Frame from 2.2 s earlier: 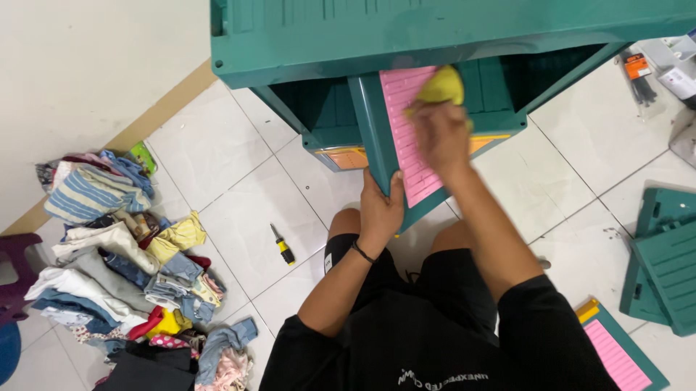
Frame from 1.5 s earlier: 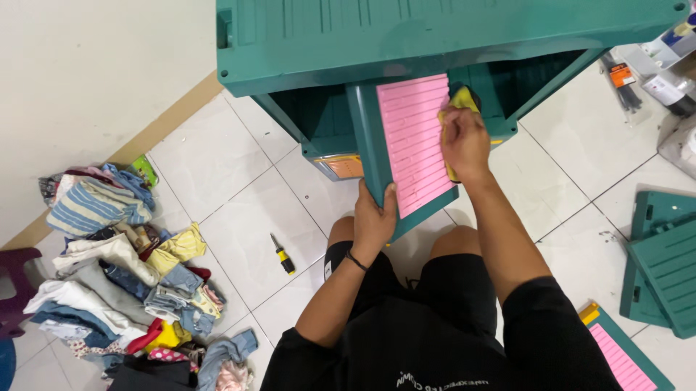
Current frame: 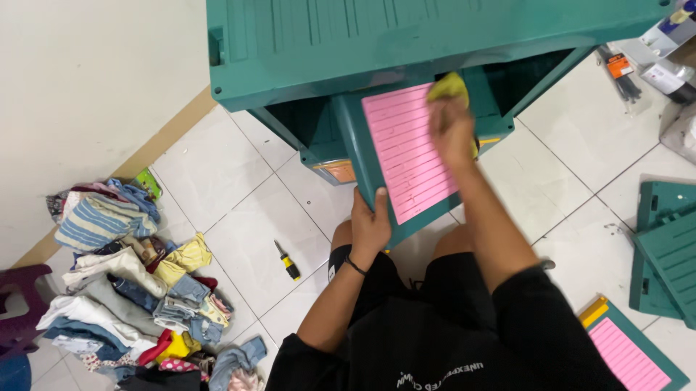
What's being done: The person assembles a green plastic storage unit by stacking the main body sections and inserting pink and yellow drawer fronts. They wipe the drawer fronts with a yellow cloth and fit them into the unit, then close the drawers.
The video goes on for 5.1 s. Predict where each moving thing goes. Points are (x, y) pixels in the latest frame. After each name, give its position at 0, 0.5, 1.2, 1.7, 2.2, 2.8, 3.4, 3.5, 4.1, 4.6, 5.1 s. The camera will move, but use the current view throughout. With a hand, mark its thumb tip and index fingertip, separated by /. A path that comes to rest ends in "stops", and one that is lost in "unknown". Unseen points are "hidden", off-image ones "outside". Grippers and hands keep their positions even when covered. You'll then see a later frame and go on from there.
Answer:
pink and green drawer front with yellow handle: (407, 152) (401, 158) (404, 151) (394, 154) (411, 197) (318, 226) (258, 208) (254, 201) (283, 162) (288, 160) (299, 154)
yellow cloth: (448, 91) (426, 150) (467, 163) (476, 148) (512, 224) (451, 248) stops
left hand: (381, 191)/(377, 184) (364, 199)/(378, 193) (369, 192)/(382, 186) (352, 188)/(365, 178) (365, 215)/(365, 200) (328, 190)/(306, 168) (306, 168)/(285, 145) (306, 165)/(285, 141) (316, 168)/(303, 141) (318, 166)/(307, 147) (322, 166)/(310, 149)
right hand: (434, 110)/(430, 105) (421, 183)/(414, 180) (452, 194)/(445, 189) (469, 169)/(468, 169) (491, 201)/(487, 192) (415, 160)/(428, 145) (390, 149)/(407, 122) (391, 148)/(407, 121) (399, 130)/(411, 110) (394, 136)/(408, 112) (400, 128)/(414, 105)

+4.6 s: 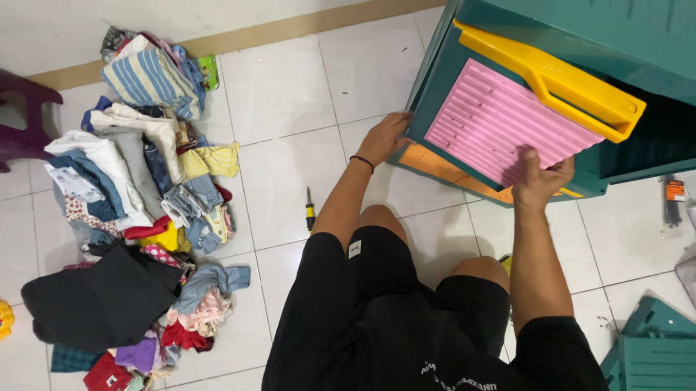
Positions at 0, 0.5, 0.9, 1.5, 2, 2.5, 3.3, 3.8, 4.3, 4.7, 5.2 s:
pink and green drawer front with yellow handle: (511, 117) (522, 116) (522, 115) (539, 118) (533, 118) (531, 114) (522, 116) stops
left hand: (411, 143)/(412, 121) (414, 146)/(412, 124) (416, 140)/(415, 122) (428, 143)/(428, 121) (425, 141)/(424, 119) (424, 135)/(422, 104) (429, 136)/(417, 109) (456, 78)/(453, 21) (462, 30)/outside (463, 33)/(502, 2) (587, 67)/(611, 20)
right hand: (529, 153)/(546, 139) (540, 148)/(557, 136) (542, 148)/(558, 137) (558, 146)/(576, 130) (492, 172)/(509, 154) (498, 160)/(506, 156) (498, 165)/(513, 145) (565, 160)/(594, 155) (522, 43)/(524, 3) (579, 69)/(589, 35) outside

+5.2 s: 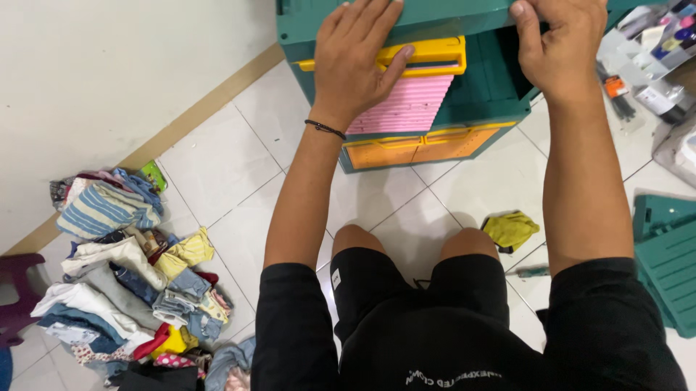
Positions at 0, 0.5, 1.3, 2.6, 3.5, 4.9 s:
pink and green drawer front with yellow handle: hidden (665, 365) outside (615, 289) (494, 212) (404, 258)
yellow cloth: (510, 229) (510, 229) (510, 229) (510, 229) (510, 229) (472, 175)
right hand: (526, 8)/(524, 13) (539, 69)/(558, 46) (580, 364)/(595, 380) (644, 344)/(630, 325) (488, 243)/(503, 231) (500, 177)/(508, 168)

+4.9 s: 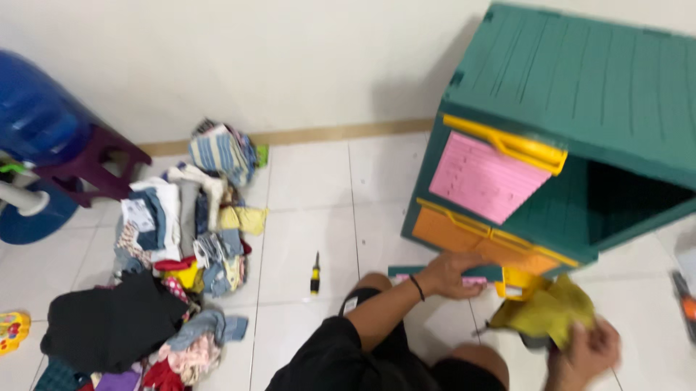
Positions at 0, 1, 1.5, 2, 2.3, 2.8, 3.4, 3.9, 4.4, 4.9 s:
pink and green drawer front with yellow handle: (478, 280) (486, 290) (503, 300) (512, 313) (517, 312) (496, 301) (527, 307) (538, 310) (529, 307) (517, 295)
yellow cloth: (544, 312) (536, 290) (582, 295) (591, 328) (596, 335) (551, 338) (589, 320) (627, 320) (634, 320) (603, 337)
left hand: (484, 293)/(493, 266) (486, 310)/(498, 286) (484, 310)/(499, 289) (477, 301)/(479, 280) (475, 297)/(473, 279) (450, 278)/(457, 263) (541, 325)/(521, 292) (510, 326)/(487, 295) (490, 272)/(487, 269) (454, 259)/(459, 260)
right hand: (575, 316)/(588, 313) (518, 327)/(510, 306) (594, 320)/(598, 309) (621, 342)/(617, 319) (640, 349)/(608, 320) (583, 334)/(571, 314) (581, 314)/(570, 303) (625, 333)/(613, 314) (641, 331)/(658, 318) (598, 338)/(617, 332)

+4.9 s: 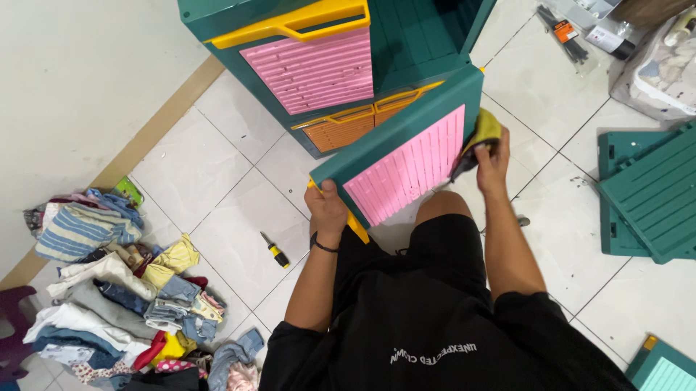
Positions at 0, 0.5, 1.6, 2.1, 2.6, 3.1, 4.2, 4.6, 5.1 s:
pink and green drawer front with yellow handle: (402, 161) (403, 152) (403, 147) (402, 157) (398, 161) (401, 161) (388, 140) (391, 152) (392, 152)
yellow cloth: (482, 135) (492, 122) (501, 108) (473, 100) (440, 112) (450, 115) (405, 146) (437, 114) (437, 125)
left hand: (329, 180)/(337, 173) (326, 181)/(308, 145) (374, 147)/(368, 144) (371, 153)/(375, 148) (365, 149)/(369, 148) (362, 157)/(368, 155) (353, 155)/(353, 151) (356, 158)/(357, 153) (362, 165)/(360, 159)
right hand: (478, 142)/(488, 124) (476, 127)/(479, 107) (507, 150)/(505, 139) (443, 119)/(446, 101) (416, 135)/(415, 120) (452, 116)/(453, 109) (377, 170)/(384, 160) (410, 135)/(417, 118) (420, 138)/(422, 125)

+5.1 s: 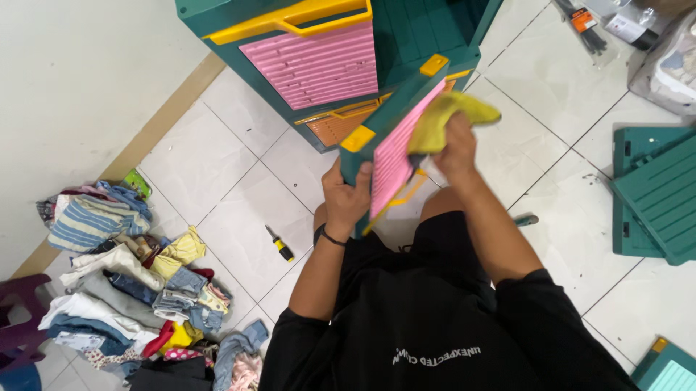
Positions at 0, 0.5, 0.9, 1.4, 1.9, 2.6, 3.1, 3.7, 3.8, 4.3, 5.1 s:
pink and green drawer front with yellow handle: (398, 147) (395, 153) (410, 137) (412, 137) (403, 120) (417, 121) (388, 129) (400, 138) stops
yellow cloth: (446, 117) (453, 119) (476, 105) (441, 130) (419, 145) (452, 110) (450, 110) (451, 108) (442, 119) (456, 104) (426, 135)
left hand: (367, 160)/(365, 154) (327, 144)/(339, 138) (370, 175)/(363, 156) (386, 183)/(377, 160) (386, 175)/(373, 146) (390, 182)/(378, 152) (357, 173)/(351, 154) (377, 184)/(369, 165) (377, 182)/(370, 164) (368, 183)/(361, 163) (381, 184)/(374, 164)
right hand: (427, 131)/(430, 117) (448, 128)/(443, 119) (465, 116)/(465, 103) (407, 150)/(415, 139) (398, 162)/(399, 150) (426, 119)/(434, 105) (436, 118)/(441, 104) (422, 128)/(428, 111) (417, 135)/(423, 118) (435, 125)/(439, 109) (415, 158)/(419, 142)

